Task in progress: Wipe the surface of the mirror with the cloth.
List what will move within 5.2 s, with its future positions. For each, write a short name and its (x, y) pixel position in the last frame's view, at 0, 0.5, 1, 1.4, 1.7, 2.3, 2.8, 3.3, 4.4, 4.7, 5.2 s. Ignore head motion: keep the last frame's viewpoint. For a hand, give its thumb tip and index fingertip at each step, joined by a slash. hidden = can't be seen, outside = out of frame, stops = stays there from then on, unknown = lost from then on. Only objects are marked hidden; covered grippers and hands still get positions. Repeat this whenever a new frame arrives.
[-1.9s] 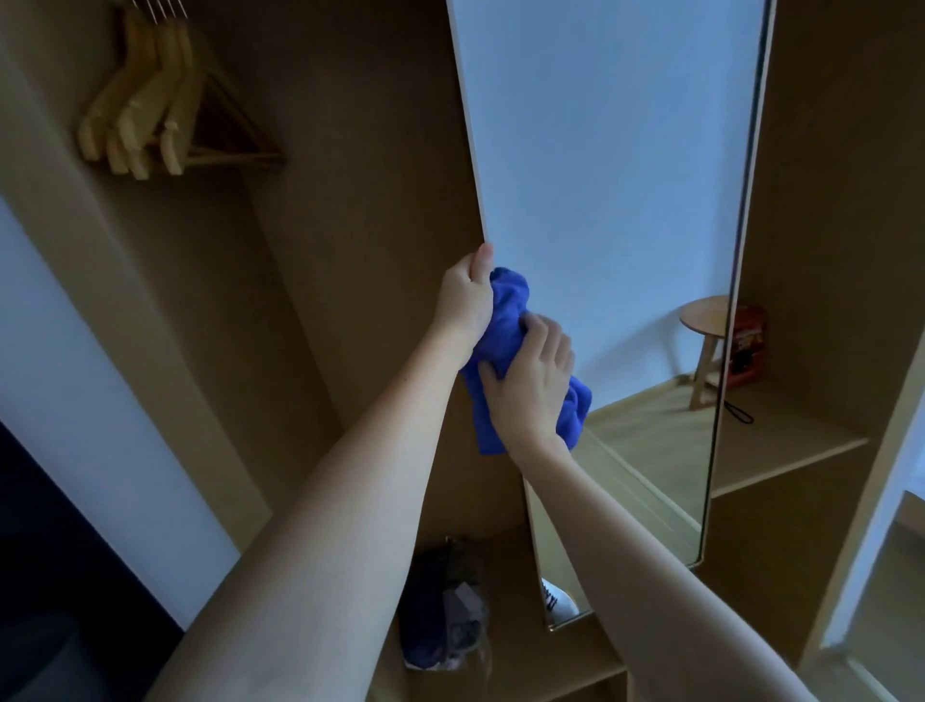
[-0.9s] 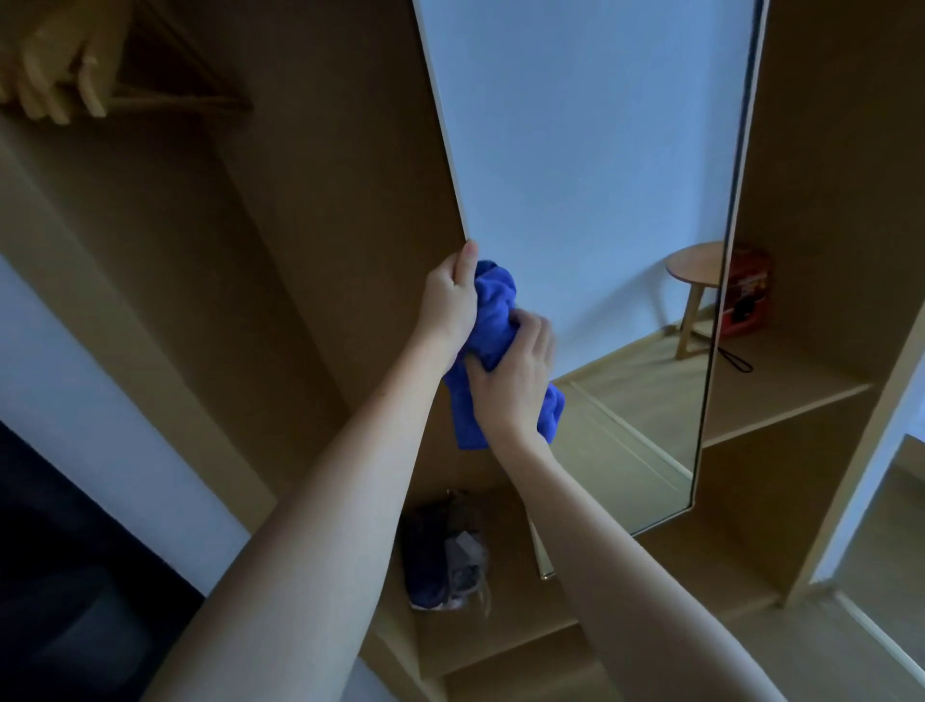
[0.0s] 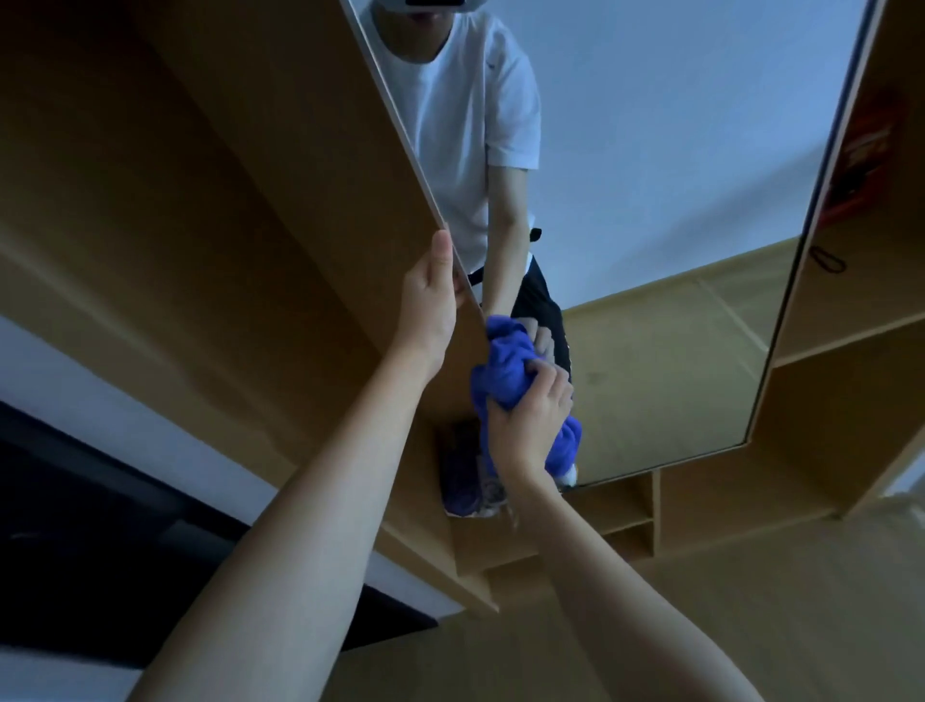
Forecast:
blue cloth: (513, 394) (514, 409) (524, 421) (536, 436) (529, 423) (543, 456) (547, 472) (547, 477) (552, 483) (550, 475) (549, 471)
tall framed mirror: (622, 203) (615, 225) (611, 237) (607, 262) (610, 260) (610, 276) (604, 290) (601, 301) (600, 305) (606, 304) (610, 296)
left hand: (451, 223)/(472, 258) (468, 279)/(481, 269) (481, 298)/(502, 304) (497, 330)/(516, 342) (500, 363)/(513, 390) (510, 370)/(524, 388) (512, 371)/(514, 374) (514, 385)/(528, 396) (528, 407)/(539, 420) (526, 407)/(539, 419) (521, 410)/(528, 411)
right hand: (497, 394)/(524, 367) (504, 411)/(529, 388) (513, 426)/(538, 408) (521, 448)/(545, 425) (508, 434)/(530, 414) (530, 468)/(549, 450) (542, 487)/(557, 470) (541, 487)/(557, 471) (547, 495)/(560, 483) (543, 477)/(560, 470) (544, 478)/(561, 468)

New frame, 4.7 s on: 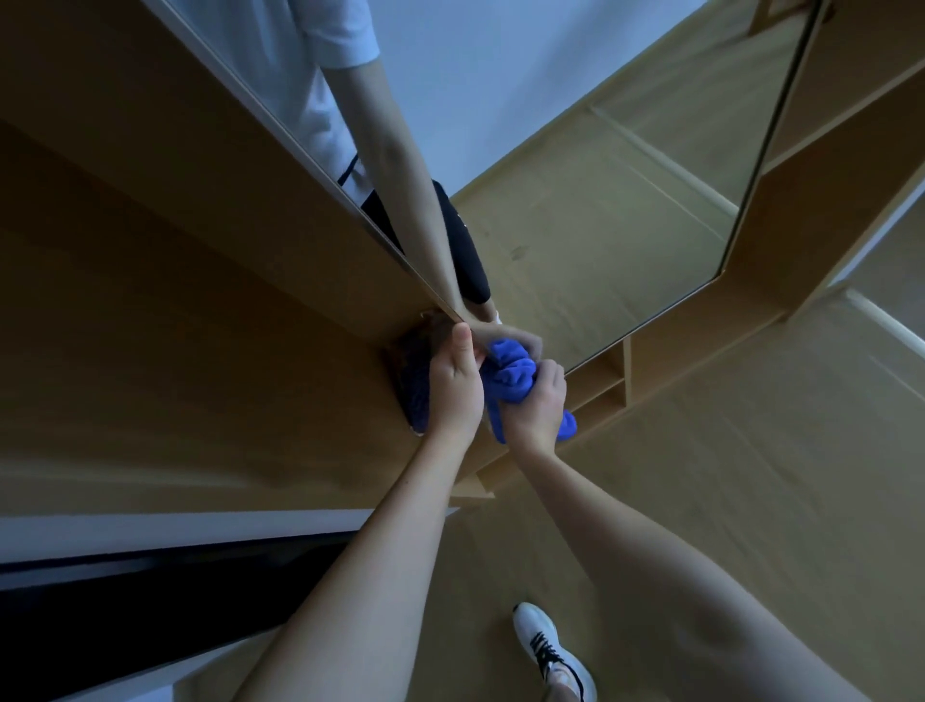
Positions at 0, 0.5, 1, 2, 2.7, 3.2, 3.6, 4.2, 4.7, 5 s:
blue cloth: (515, 382) (513, 378) (494, 363) (171, 16) hidden hidden hidden hidden hidden hidden
tall framed mirror: (542, 138) (545, 125) (554, 67) hidden hidden hidden hidden hidden hidden hidden
left hand: (465, 319)/(487, 326) (461, 323)/(470, 318) (445, 338)/(451, 323) (147, 219)/(156, 198) outside outside outside outside outside outside
right hand: (507, 387)/(525, 374) (509, 388)/(526, 370) (493, 381)/(512, 357) outside unknown

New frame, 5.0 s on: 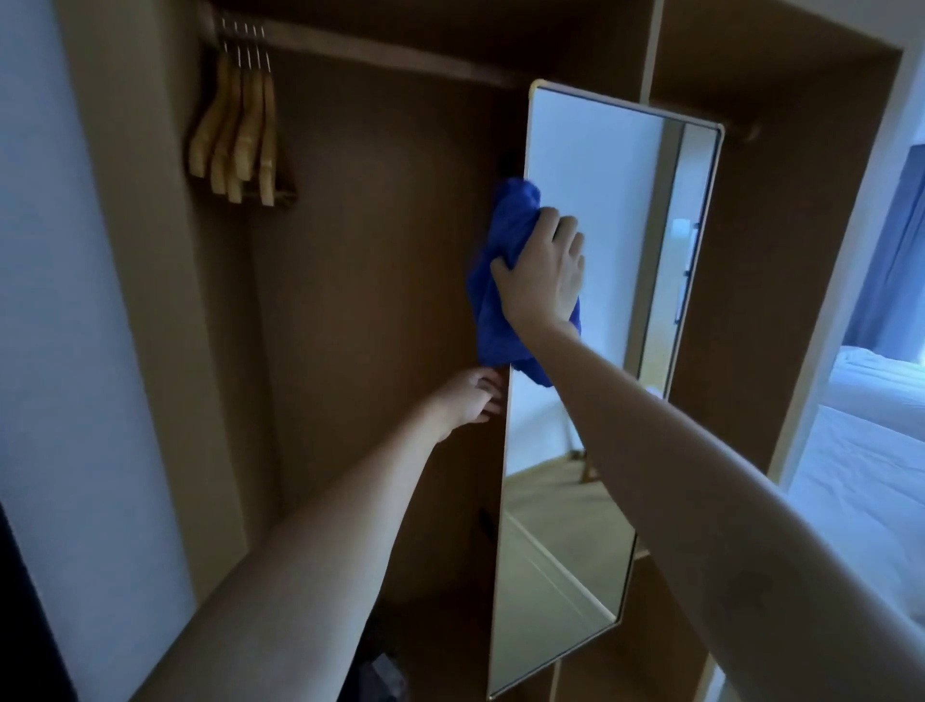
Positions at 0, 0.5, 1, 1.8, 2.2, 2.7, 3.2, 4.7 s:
blue cloth: (513, 275) (511, 338) (503, 388) (504, 460) (495, 570) (497, 601) (505, 649) outside
tall framed mirror: (596, 376) (596, 376) (595, 381) (591, 360) (590, 365) (578, 398) (550, 440) (507, 527)
left hand: (490, 393)/(502, 385) (429, 352)/(447, 346) (528, 220)/(516, 214) (525, 346)/(521, 368) (519, 406)/(509, 408) (502, 464)/(497, 463) (498, 552)/(490, 558) (489, 675)/(486, 680)
right hand: (504, 258)/(539, 226) (499, 323)/(529, 294) (491, 374)/(520, 346) (494, 454)/(520, 428) (489, 565)/(514, 546) (494, 609)/(512, 588) (509, 654)/(517, 637) (516, 690)/(498, 687)

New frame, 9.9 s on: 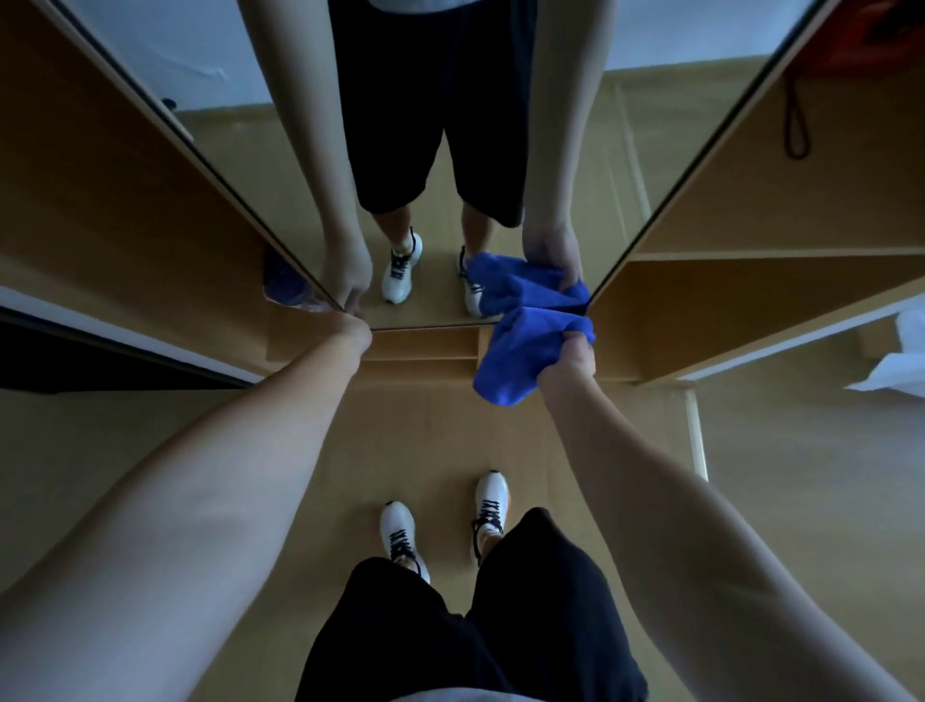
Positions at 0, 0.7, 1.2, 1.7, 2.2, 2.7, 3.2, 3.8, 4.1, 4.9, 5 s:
blue cloth: hidden (580, 341) (579, 344) (584, 339) (581, 349) (589, 337) (587, 338) (581, 346) (589, 341) (596, 338) (603, 328)
tall framed mirror: hidden (437, 142) (427, 186) (424, 206) (428, 200) (432, 199) (433, 195) (439, 204) (442, 201) (432, 186) (437, 175)

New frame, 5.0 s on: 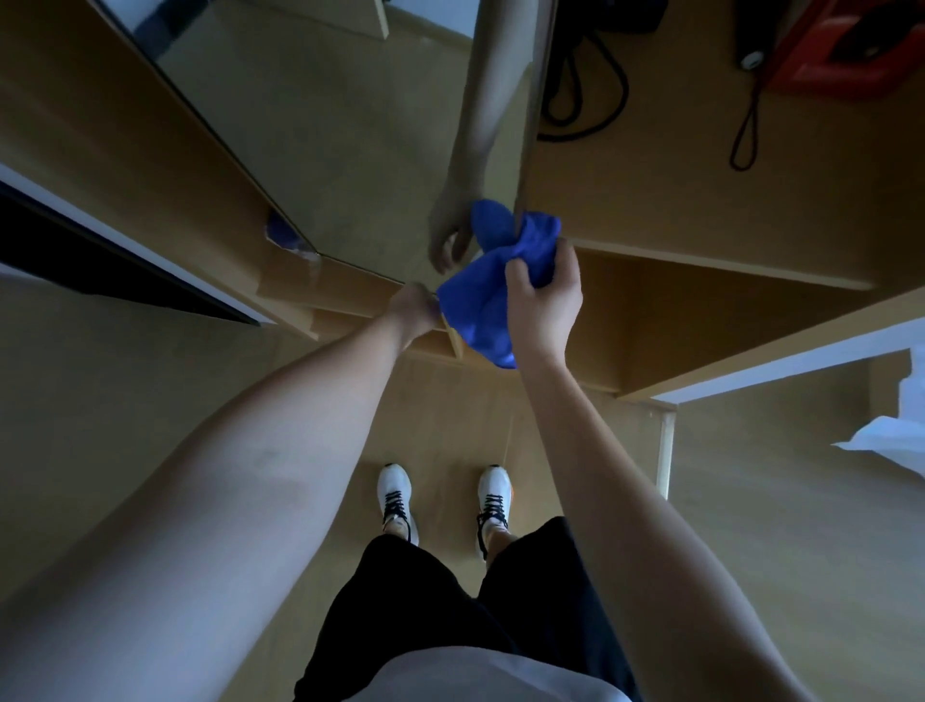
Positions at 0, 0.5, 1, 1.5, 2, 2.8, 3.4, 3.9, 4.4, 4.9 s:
blue cloth: (488, 294) (488, 282) (492, 254) (496, 222) (496, 212) (494, 229) (486, 178) (482, 152) (478, 141) (486, 145)
tall framed mirror: (361, 123) (354, 104) (340, 81) (316, 33) outside outside outside outside outside outside
left hand: (437, 315)/(431, 316) (426, 301)/(429, 312) (430, 291)/(432, 298) (414, 291)/(416, 300) (415, 275)/(414, 286) (411, 259)/(409, 272) (416, 241)/(413, 257) (411, 217)/(409, 233) (409, 206)/(407, 221) (371, 209)/(376, 196)
right hand: (520, 268)/(528, 267) (515, 271)/(528, 263) (523, 235)/(538, 228) (533, 191)/(547, 177) (535, 177)/(547, 157) (528, 190)/(545, 165) (533, 132)/(557, 104) (539, 100)/(559, 77) (536, 89)/(557, 60) (535, 87)/(559, 64)

